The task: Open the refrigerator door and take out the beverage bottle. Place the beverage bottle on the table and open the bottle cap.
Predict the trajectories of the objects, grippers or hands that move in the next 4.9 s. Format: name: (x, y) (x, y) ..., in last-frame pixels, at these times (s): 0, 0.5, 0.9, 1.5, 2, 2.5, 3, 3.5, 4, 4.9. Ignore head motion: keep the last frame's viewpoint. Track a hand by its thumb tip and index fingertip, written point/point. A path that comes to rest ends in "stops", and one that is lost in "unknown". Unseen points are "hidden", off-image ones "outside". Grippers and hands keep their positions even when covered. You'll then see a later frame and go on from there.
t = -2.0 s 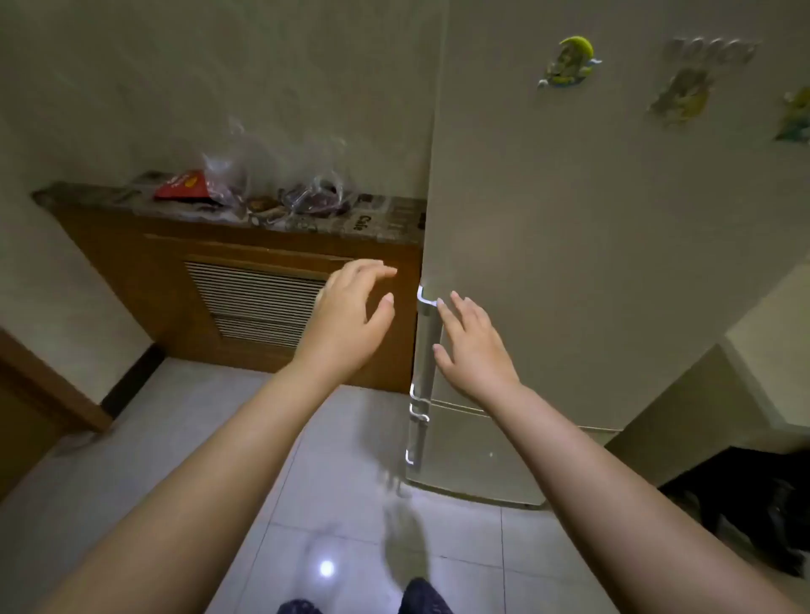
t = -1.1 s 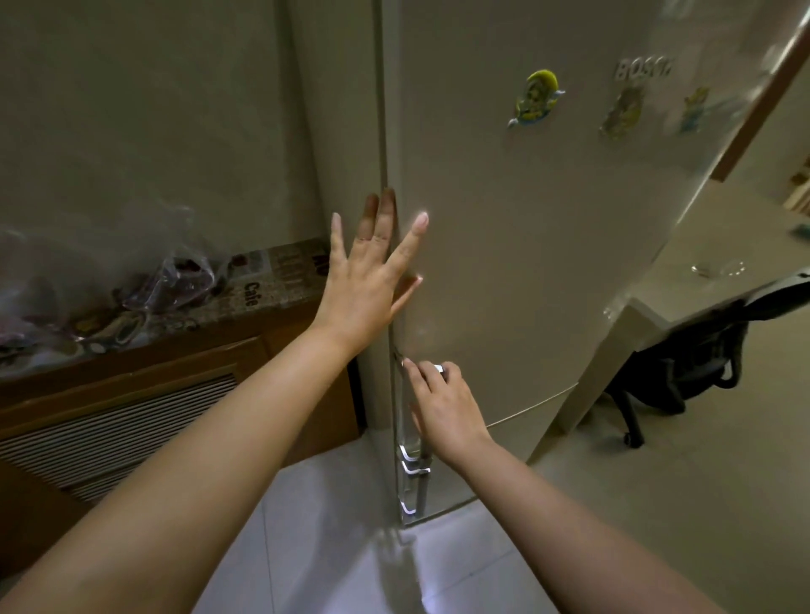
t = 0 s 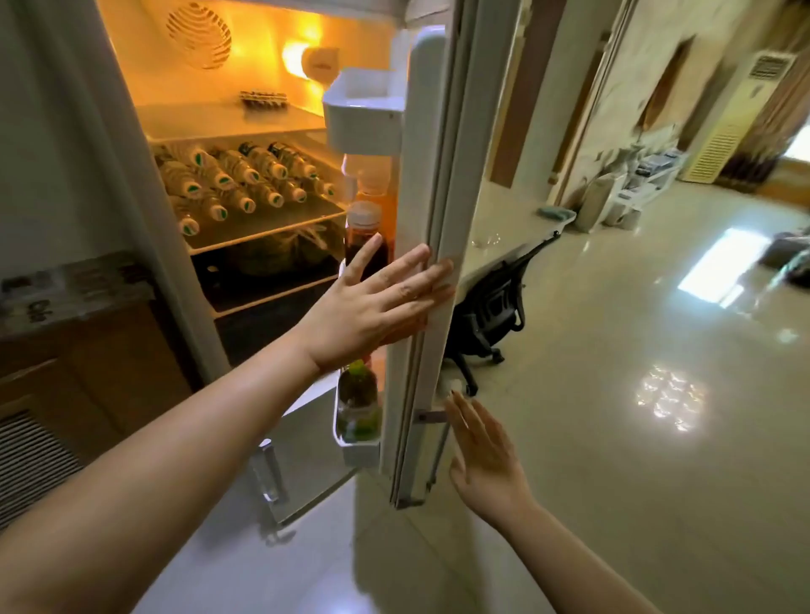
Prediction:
silver upper refrigerator door: (411, 241) (476, 228) (492, 230) (385, 393) stops
dark red beverage bottle: (363, 247) (363, 247) (363, 247) (363, 247) (545, 230) (552, 201) (652, 324) (774, 405) (702, 318) (534, 246)
white bottle cap: (364, 213) (364, 213) (364, 213) (364, 213) (556, 195) (572, 156) (693, 300) outside (720, 300) (530, 224)
left hand: (418, 305)/(449, 277) (450, 306)/(456, 256) (500, 281)/(490, 230) (550, 295)/(520, 229) (564, 274)/(534, 222) (560, 252)/(554, 183) (622, 381)/(656, 327) (729, 440)/(740, 390) (689, 343)/(686, 311) (551, 239)/(533, 224)
right hand: (456, 456)/(450, 399) (515, 420)/(540, 373) (548, 397)/(582, 353) (569, 324)/(594, 281) (578, 336)/(600, 296) (611, 345)/(631, 315) (671, 435)/(693, 410) (808, 475)/(809, 453) (742, 354)/(735, 341) (568, 229)/(557, 219)

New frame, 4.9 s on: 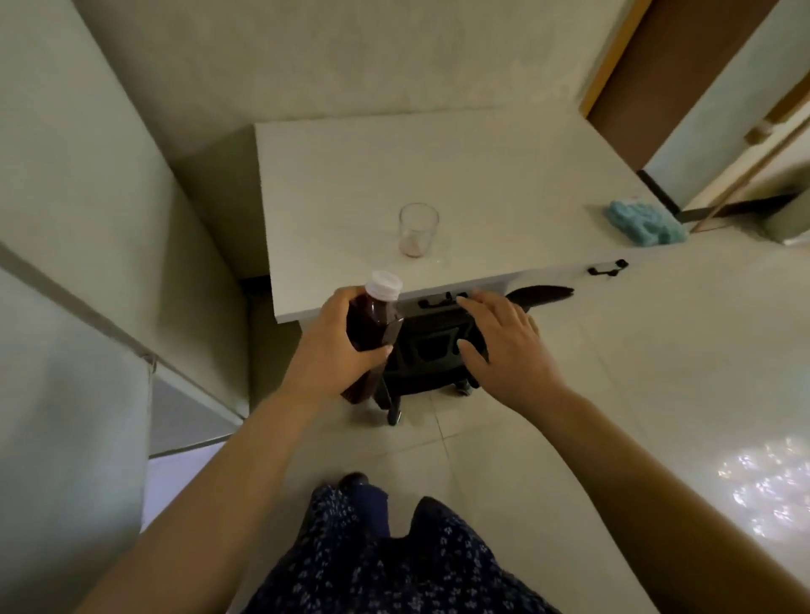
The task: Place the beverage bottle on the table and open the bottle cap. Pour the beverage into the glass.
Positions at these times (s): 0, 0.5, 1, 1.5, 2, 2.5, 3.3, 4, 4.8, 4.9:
dark red beverage bottle: (371, 337) (371, 216) (377, 210) (369, 217) stops
white bottle cap: (383, 285) (370, 180) (378, 188) (366, 184) (366, 187) (366, 182) (366, 182) (435, 171) (464, 223) (466, 223)
left hand: (394, 349)/(370, 292) (385, 223)/(361, 189) (392, 223)/(365, 184) (384, 219)/(361, 191) (380, 218)/(361, 189) (380, 217)/(359, 189) (378, 218)/(359, 190) (381, 226)/(357, 196) stops
right hand: (461, 339)/(464, 295) (430, 222)/(429, 197) (426, 197)/(419, 177) (356, 189)/(356, 181) (370, 196)/(362, 189) (364, 188)/(354, 184) (364, 188)/(349, 175) (431, 182)/(430, 163) (458, 232)/(459, 206) (442, 227)/(446, 201)

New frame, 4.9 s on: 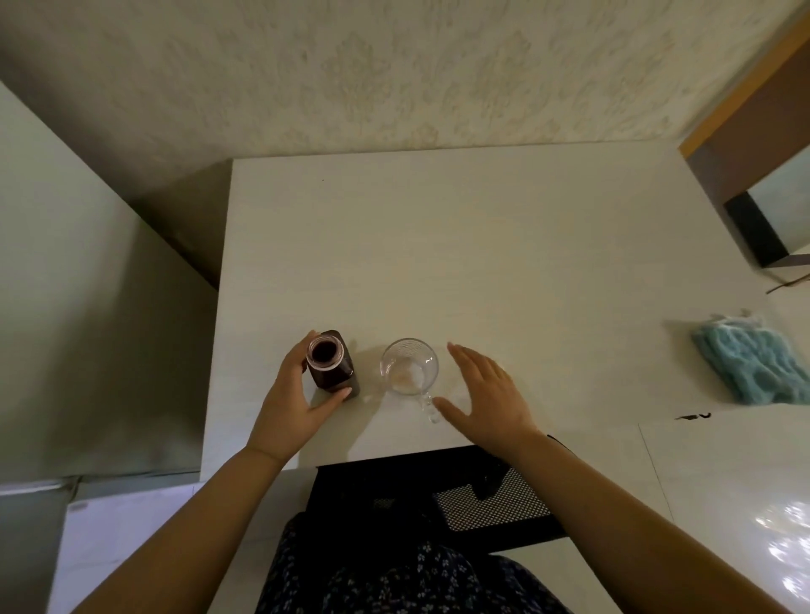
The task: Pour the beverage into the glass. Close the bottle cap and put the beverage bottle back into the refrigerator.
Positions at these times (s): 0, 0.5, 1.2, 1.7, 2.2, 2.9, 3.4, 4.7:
dark red beverage bottle: (332, 367) (337, 360) (335, 346) (337, 340) (337, 335) (339, 338) (346, 352) (333, 383)
white bottle cap: (477, 373) (493, 374) (493, 374) (493, 374) (493, 374) (493, 374) (486, 375) (317, 369)
left hand: (349, 391)/(320, 337) (354, 381)/(337, 331) (340, 374)/(369, 328) (337, 364)/(374, 325) (334, 357)/(376, 322) (341, 358)/(378, 321) (361, 374)/(341, 320) (350, 392)/(320, 341)
right hand: (435, 397)/(452, 341) (414, 399)/(440, 338) (417, 395)/(442, 336) (419, 396)/(442, 341) (422, 397)/(444, 342) (417, 401)/(445, 348) (479, 384)/(482, 346) (328, 367)/(310, 354)

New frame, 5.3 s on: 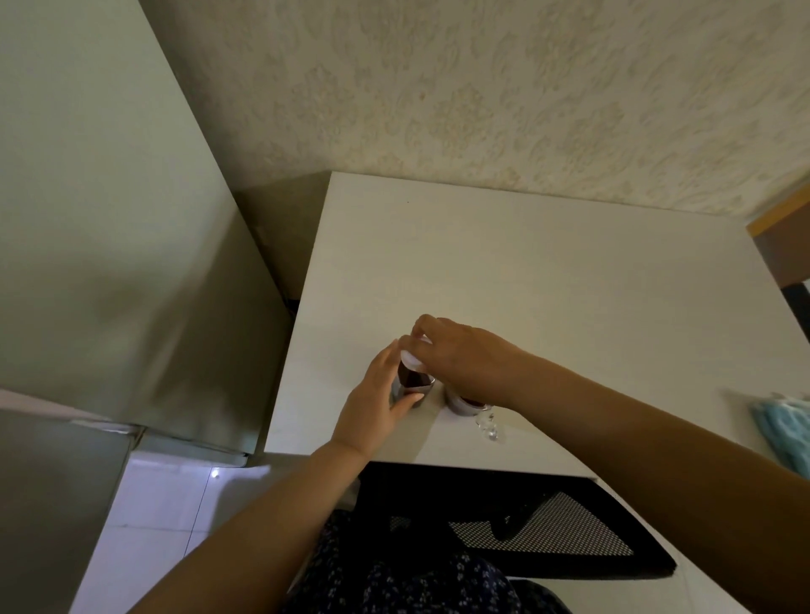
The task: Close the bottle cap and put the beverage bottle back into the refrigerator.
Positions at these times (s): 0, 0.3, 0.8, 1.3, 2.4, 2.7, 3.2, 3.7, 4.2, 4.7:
dark red beverage bottle: (413, 381) (411, 381) (405, 382) (411, 373) outside outside hidden hidden hidden hidden
white bottle cap: (413, 360) (409, 353) (404, 349) (419, 351) outside hidden hidden hidden hidden hidden
left hand: (425, 388)/(409, 337) (421, 387)/(410, 339) (419, 386)/(410, 340) (425, 391)/(413, 334) outside unknown
right hand: (442, 368)/(409, 342) (405, 361)/(414, 335) (394, 348)/(404, 326) (430, 362)/(430, 319) outside outside unknown

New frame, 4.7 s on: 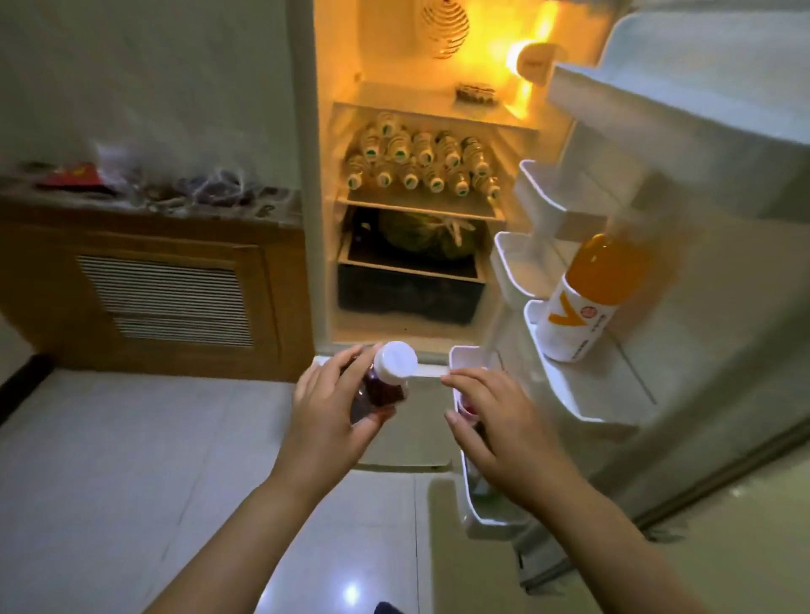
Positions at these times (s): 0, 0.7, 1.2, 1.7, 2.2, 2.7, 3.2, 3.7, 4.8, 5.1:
silver upper refrigerator door: (633, 291) (633, 291) (633, 291) (633, 291) (633, 291) (631, 279) (601, 310) (483, 278) (483, 196) (454, 223)
dark red beverage bottle: (378, 389) (447, 202) (574, 265) (603, 305) (588, 305) (588, 305) (588, 305) (588, 305) hidden hidden
white bottle cap: (396, 361) (550, 226) (675, 257) (677, 290) (648, 267) (648, 267) hidden hidden hidden hidden
left hand: (393, 408)/(378, 342) (533, 309)/(537, 217) (660, 335)/(636, 247) (649, 358)/(622, 284) (626, 349)/(616, 236) outside (783, 309)/outside (435, 225)/(499, 194) (302, 118)/(311, 81) (323, 126)/(330, 86)
right hand: (449, 411)/(441, 377) (531, 385)/(555, 355) (578, 431)/(605, 396) (605, 468)/(628, 431) (711, 506)/(729, 457) (694, 474)/outside (607, 482)/(744, 433) (429, 391)/(436, 320) (345, 210)/(344, 157) (350, 202)/(355, 160)

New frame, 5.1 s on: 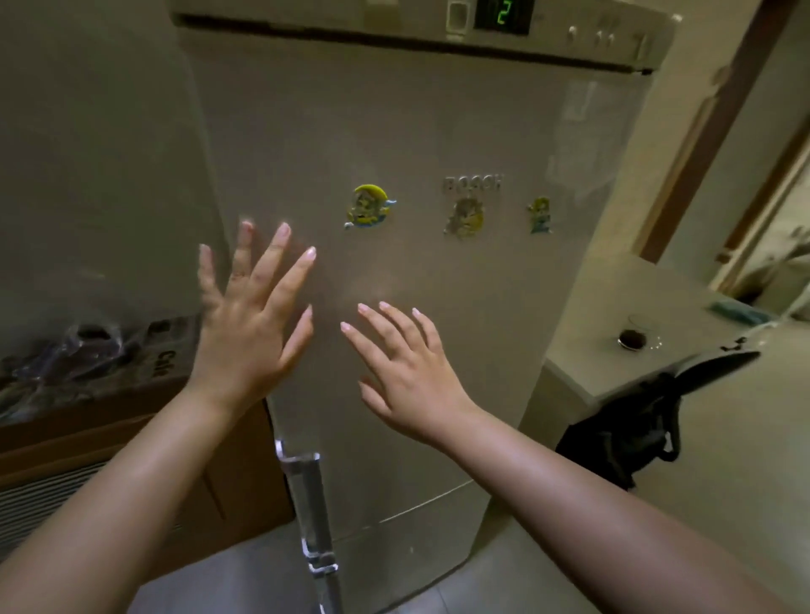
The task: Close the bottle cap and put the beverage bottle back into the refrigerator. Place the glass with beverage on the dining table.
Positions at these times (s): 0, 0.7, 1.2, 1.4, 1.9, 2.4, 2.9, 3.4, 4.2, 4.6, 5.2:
clear glass mug: (637, 333) (637, 333) (637, 333) (637, 333) (637, 333) (637, 333) (635, 331) (633, 329) (755, 415) outside outside
left hand: (309, 303)/(308, 247) (769, 395)/(752, 361) (776, 378)/(758, 362) (754, 349)/(736, 336) (714, 315)/(693, 310) (655, 337)/(620, 321) (660, 331)/(631, 315) (656, 327)/(632, 314) (768, 408)/(780, 399) outside unknown
right hand: (363, 383)/(352, 325) outside/(802, 405) outside outside/(809, 350) (772, 315)/(758, 307) (686, 320)/(669, 312) (667, 322)/(652, 315) (668, 320)/(653, 313) (731, 377)/(706, 376) outside outside

